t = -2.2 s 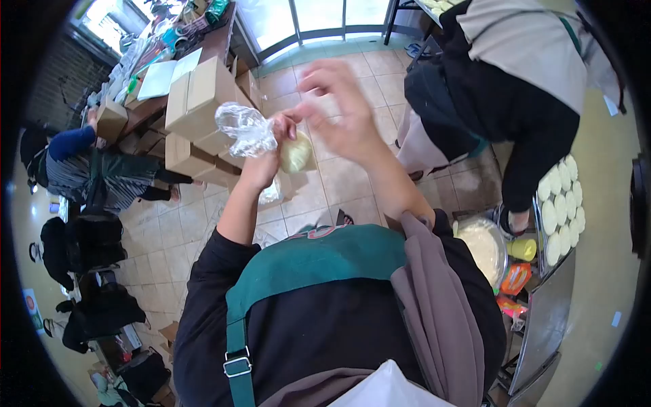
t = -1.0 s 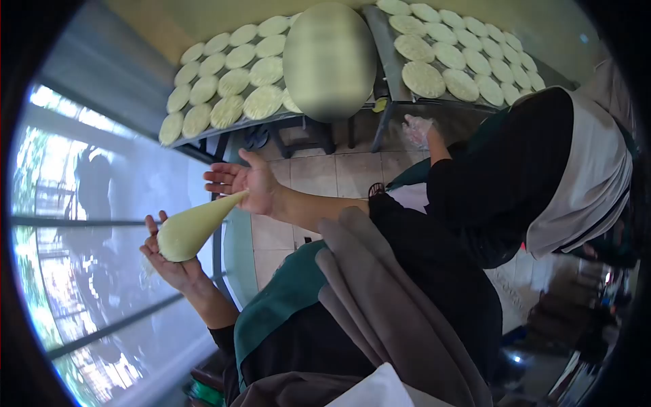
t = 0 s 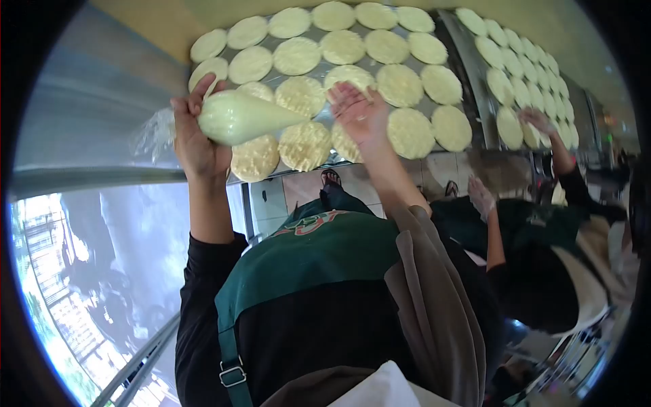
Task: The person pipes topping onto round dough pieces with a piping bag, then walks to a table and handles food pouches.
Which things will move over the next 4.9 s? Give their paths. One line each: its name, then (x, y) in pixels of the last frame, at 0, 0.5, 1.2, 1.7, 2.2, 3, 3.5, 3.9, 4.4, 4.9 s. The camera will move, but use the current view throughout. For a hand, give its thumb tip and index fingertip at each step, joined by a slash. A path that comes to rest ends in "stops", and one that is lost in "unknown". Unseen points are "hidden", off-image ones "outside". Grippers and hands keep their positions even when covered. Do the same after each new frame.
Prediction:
piping bag of pale yellow topping: (236, 117) (188, 74) (209, 53) outside (239, 3) outside (244, 5) (248, 4) (245, 12) (251, 11)
left hand: (173, 103)/(197, 110) (162, 52)/(177, 63) (207, 27)/(214, 31) outside outside outside outside outside stops
right hand: (370, 86)/(350, 85) (252, 76)/(248, 50) (203, 76)/(214, 50) (221, 4)/outside (233, 8)/(236, 3) (241, 3)/outside (235, 14)/(240, 8) (238, 12)/(245, 4) (239, 18)/(244, 11) (245, 21)/(251, 13)

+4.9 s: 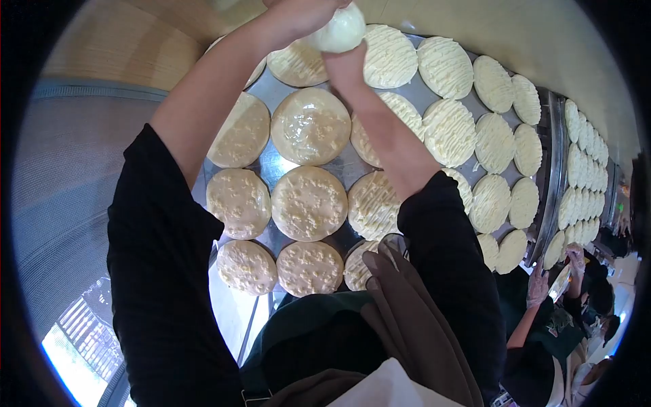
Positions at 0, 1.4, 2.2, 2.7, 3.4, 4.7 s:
piping bag of pale yellow topping: (339, 31) (294, 77) (327, 78) (331, 90) (353, 84) (372, 104)
left hand: outside (329, 29)/(330, 35) (344, 48)/(332, 48) (357, 51)/(346, 52) (364, 55)/(352, 62) (397, 79)/(377, 82)
right hand: (316, 40)/(329, 27) (257, 94)/(265, 66) (292, 77)/(306, 53) (296, 98)/(311, 69) (317, 91)/(330, 63) (338, 104)/(354, 76)

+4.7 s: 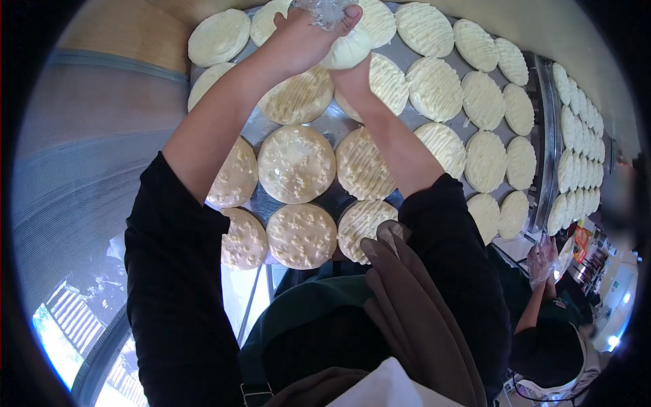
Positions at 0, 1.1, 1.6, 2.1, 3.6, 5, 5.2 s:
piping bag of pale yellow topping: (347, 48) (316, 99) (275, 141) (284, 125) (311, 163) (346, 160) (329, 189)
left hand: (360, 9)/(345, 20) (344, 49)/(352, 71) (290, 129)/(304, 100) (281, 111)/(284, 93) (323, 155)/(317, 123) (362, 161)/(348, 128) (360, 178)/(349, 143)
right hand: (317, 57)/(330, 31) (301, 133)/(300, 79) (243, 153)/(249, 111) (262, 121)/(268, 100) (280, 150)/(297, 118) (312, 154)/(330, 117) (299, 181)/(314, 143)

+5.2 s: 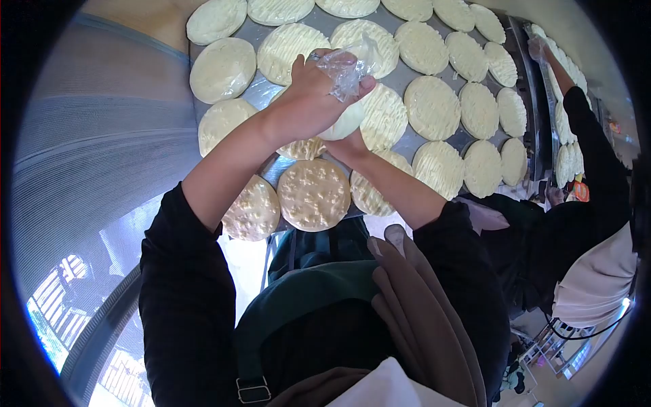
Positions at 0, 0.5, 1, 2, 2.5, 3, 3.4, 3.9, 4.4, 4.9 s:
piping bag of pale yellow topping: (344, 117) (356, 115) (354, 104) (302, 175) (324, 180) (345, 182) (352, 190) (357, 203) (354, 217) (352, 219)
left hand: (378, 84)/(359, 69) (387, 85)/(369, 77) (379, 54)/(371, 78) (311, 168)/(308, 150) (332, 184)/(320, 153) (354, 195)/(340, 159) (361, 203)/(346, 168) (372, 225)/(360, 184) (381, 225)/(365, 188) (385, 224)/(368, 188)
right hand: (312, 120)/(323, 84) (328, 110)/(333, 89) (329, 139)/(338, 83) (274, 172)/(283, 149) (292, 169)/(304, 143) (310, 171)/(318, 152) (317, 182)/(325, 157) (324, 186)/(334, 163) (322, 205)/(336, 178) (323, 203)/(335, 177)

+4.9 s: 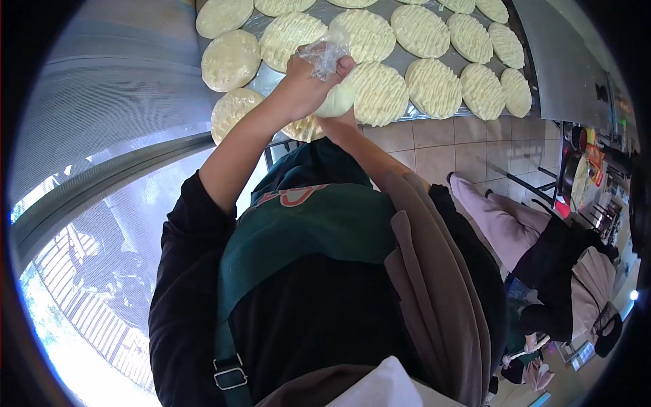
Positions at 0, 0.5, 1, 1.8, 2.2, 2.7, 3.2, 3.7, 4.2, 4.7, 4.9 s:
piping bag of pale yellow topping: (335, 98) (348, 100) (355, 96) (214, 85) (180, 103) (190, 92) (197, 93) (205, 111) (211, 104) (221, 83) (219, 102)
left hand: (354, 64)/(344, 56) (368, 68)/(355, 61) (374, 63)/(365, 62) (191, 36)/(218, 52) (139, 80)/(162, 70) (156, 87)/(168, 82) (158, 80)/(175, 75) (176, 77)/(186, 77) (180, 76)/(194, 76) (188, 73)/(194, 72) (197, 70)/(199, 69)
right hand: (309, 95)/(321, 72) (322, 95)/(330, 78) (331, 100)/(338, 80) (220, 114)/(207, 84) (180, 124)/(177, 96) (191, 106)/(190, 85) (195, 105)/(195, 87) (199, 121)/(203, 101) (202, 116)/(205, 97) (213, 90)/(215, 73) (211, 111)/(212, 92)

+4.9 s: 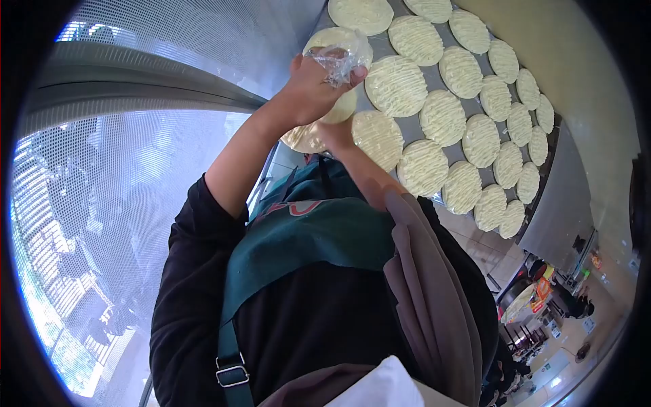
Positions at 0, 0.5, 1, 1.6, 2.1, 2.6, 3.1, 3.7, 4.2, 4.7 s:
piping bag of pale yellow topping: (338, 104) (337, 115) (350, 112) (371, 103) (373, 105) (387, 13) outside outside outside (349, 19)
left hand: (368, 76)/(350, 64) (371, 82)/(351, 67) (379, 86)/(363, 78) (392, 88)/(373, 73) (399, 85)/(382, 78) outside outside outside outside outside
right hand: (313, 98)/(326, 83) (316, 106)/(330, 92) (324, 106)/(336, 92) (347, 93)/(358, 81) (348, 98)/(361, 85) (353, 38)/(363, 1) outside (320, 7)/outside (327, 11)/(342, 1) (328, 20)/(342, 8)

